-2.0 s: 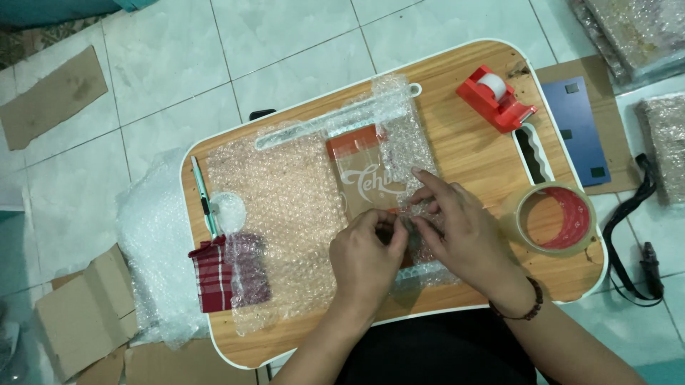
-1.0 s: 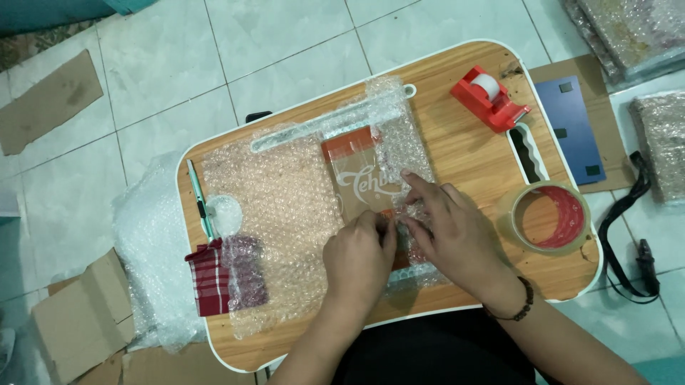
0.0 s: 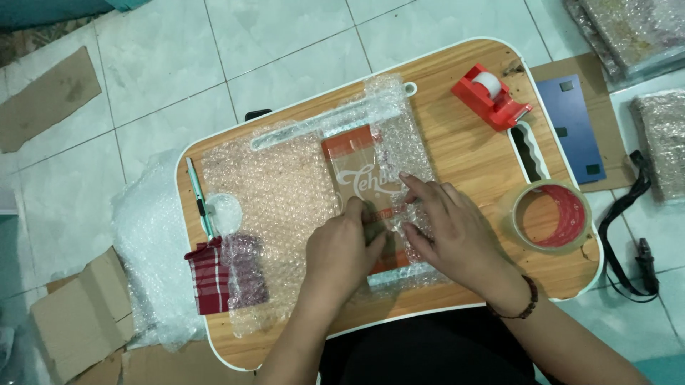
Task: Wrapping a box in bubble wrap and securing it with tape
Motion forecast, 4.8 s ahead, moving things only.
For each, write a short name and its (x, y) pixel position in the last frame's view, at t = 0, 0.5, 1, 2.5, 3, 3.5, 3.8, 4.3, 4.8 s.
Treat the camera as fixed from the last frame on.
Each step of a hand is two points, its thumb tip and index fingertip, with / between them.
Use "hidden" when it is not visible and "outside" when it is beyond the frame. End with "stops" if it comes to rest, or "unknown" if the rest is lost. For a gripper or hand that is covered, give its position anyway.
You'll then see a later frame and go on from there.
left hand: (387, 243)/(365, 225) (389, 230)/(365, 216) (382, 220)/(371, 216) (368, 153)/(368, 163) (372, 151)/(370, 162) (370, 151)/(366, 165) (372, 153)/(365, 168) (362, 155)/(346, 158) (293, 211)/(289, 206)
right hand: (410, 224)/(402, 178) (409, 226)/(402, 178) (407, 227)/(403, 180) (387, 208)/(386, 166) (384, 207)/(388, 165) (374, 206)/(385, 156) (371, 205)/(383, 157) (372, 206)/(380, 157) (371, 196)/(385, 138)

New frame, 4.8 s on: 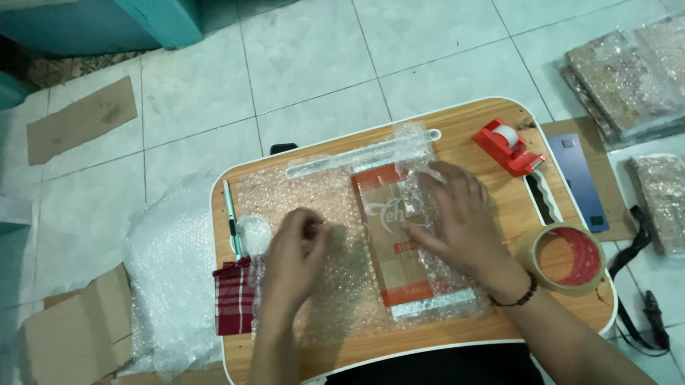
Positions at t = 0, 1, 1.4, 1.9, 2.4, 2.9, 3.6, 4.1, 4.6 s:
brown and orange cardboard box: (412, 235) (400, 238) (401, 239) (401, 240) (401, 240) (401, 240) (397, 236) (396, 237) (384, 238)
clear bubble wrap sheet: (358, 242) (342, 256) (345, 250) (368, 243) (404, 227) (405, 229) (404, 230) (405, 231) (392, 232)
left hand: (331, 233)/(325, 229) (267, 269)/(249, 237) (281, 264)/(254, 227) (351, 245)/(335, 188) (471, 237)/(455, 186) (480, 257)/(454, 181) (382, 145)/(376, 124) (392, 136)/(376, 144) (375, 145)/(361, 143)
right hand: (402, 225)/(418, 175) (377, 222)/(388, 167) (360, 252)/(363, 195) (407, 237)/(415, 189) (486, 227)/(470, 206) (476, 224)/(484, 197) (453, 250)/(492, 189) (464, 241)/(485, 188) (445, 246)/(464, 193)

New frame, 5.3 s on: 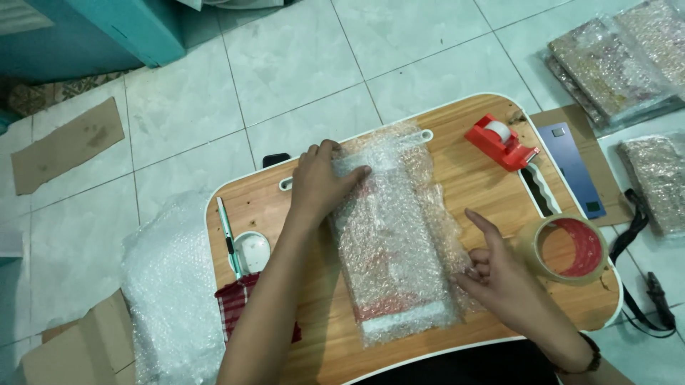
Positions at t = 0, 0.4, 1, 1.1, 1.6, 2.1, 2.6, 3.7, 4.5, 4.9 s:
brown and orange cardboard box: (389, 246) (389, 247) (392, 291) (389, 294) (388, 286) (390, 284) (385, 277) (400, 239) stops
clear bubble wrap sheet: (395, 238) (396, 238) (387, 280) (385, 281) (385, 274) (387, 271) (384, 262) (399, 241) stops
maroon plaid cloth: (236, 305) (236, 305) (259, 339) (248, 344) (235, 344) stops
left hand: (367, 167)/(339, 149) (393, 148)/(378, 113) (310, 251)/(306, 252) (313, 254)/(303, 252) (306, 236)/(309, 239) (305, 238)/(309, 240) (300, 222)/(299, 232) (322, 277)/(323, 292) (315, 257)/(310, 259) (364, 291)/(343, 265)
right hand: (454, 277)/(467, 213) (469, 272)/(478, 211) (453, 223)/(458, 172) (456, 226)/(464, 173) (451, 225)/(468, 178) (454, 219)/(467, 175) (447, 231)/(464, 177) (451, 304)/(452, 286) (436, 272)/(415, 196) (410, 286)/(434, 191)

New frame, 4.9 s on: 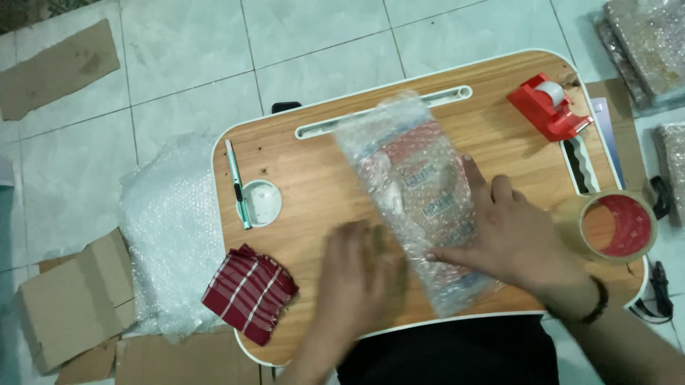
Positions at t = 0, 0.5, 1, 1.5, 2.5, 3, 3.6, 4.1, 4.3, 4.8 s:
brown and orange cardboard box: (426, 203) (406, 216) (410, 228) stops
clear bubble wrap sheet: (426, 203) (406, 214) (409, 224) (412, 231) (411, 230) (410, 229) (409, 224) stops
left hand: (384, 253)/(364, 225) (408, 260)/(374, 192) (404, 266)/(391, 204) (418, 289)/(390, 208) (423, 286)/(380, 209) (421, 284)/(380, 207) (423, 282)/(377, 201) (426, 279)/(371, 203) stops
right hand: (431, 252)/(470, 156) (406, 327)/(394, 285) (431, 279)/(418, 201) (420, 285)/(417, 202) (417, 283)/(421, 207) (416, 278)/(425, 209) (419, 276)/(425, 192) stops

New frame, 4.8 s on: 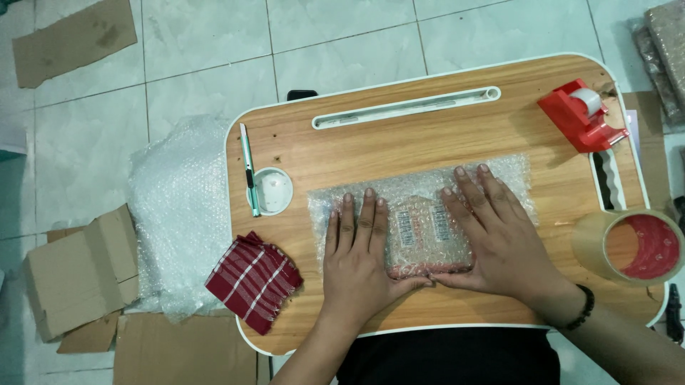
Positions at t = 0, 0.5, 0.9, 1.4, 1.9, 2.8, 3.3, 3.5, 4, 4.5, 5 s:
right hand: (431, 279)/(443, 191) (430, 280)/(444, 193) (430, 280)/(441, 194) (431, 280)/(444, 193) (436, 278)/(463, 198) (436, 278)/(460, 203) (437, 276)/(461, 203) (437, 276)/(463, 202) (436, 276)/(459, 203) (438, 278)/(452, 205) (440, 279)/(453, 206)

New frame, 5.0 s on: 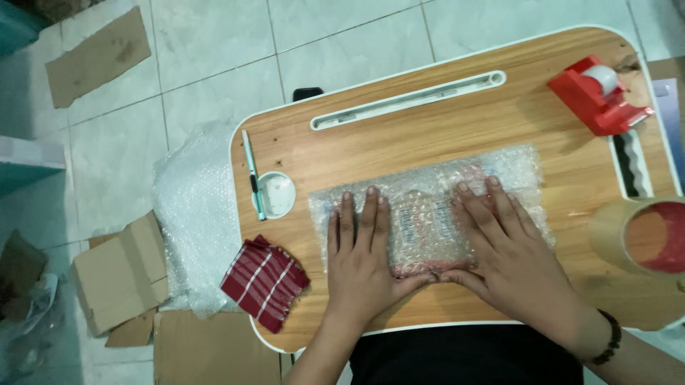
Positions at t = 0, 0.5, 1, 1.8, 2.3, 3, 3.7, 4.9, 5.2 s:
red tape dispenser: (598, 98) (598, 98) (589, 96) (583, 98) stops
left hand: (437, 277)/(383, 198) (489, 181)/(483, 141) (558, 113)/(585, 68) (557, 118)/(569, 79) stops
right hand: (442, 278)/(451, 203) (667, 158)/outside (609, 133)/(629, 87) (619, 85)/(617, 108) (634, 93)/(629, 105) (651, 102)/(639, 119) (649, 102)/(644, 120) (670, 97)/(653, 109) (658, 61)/(656, 28)

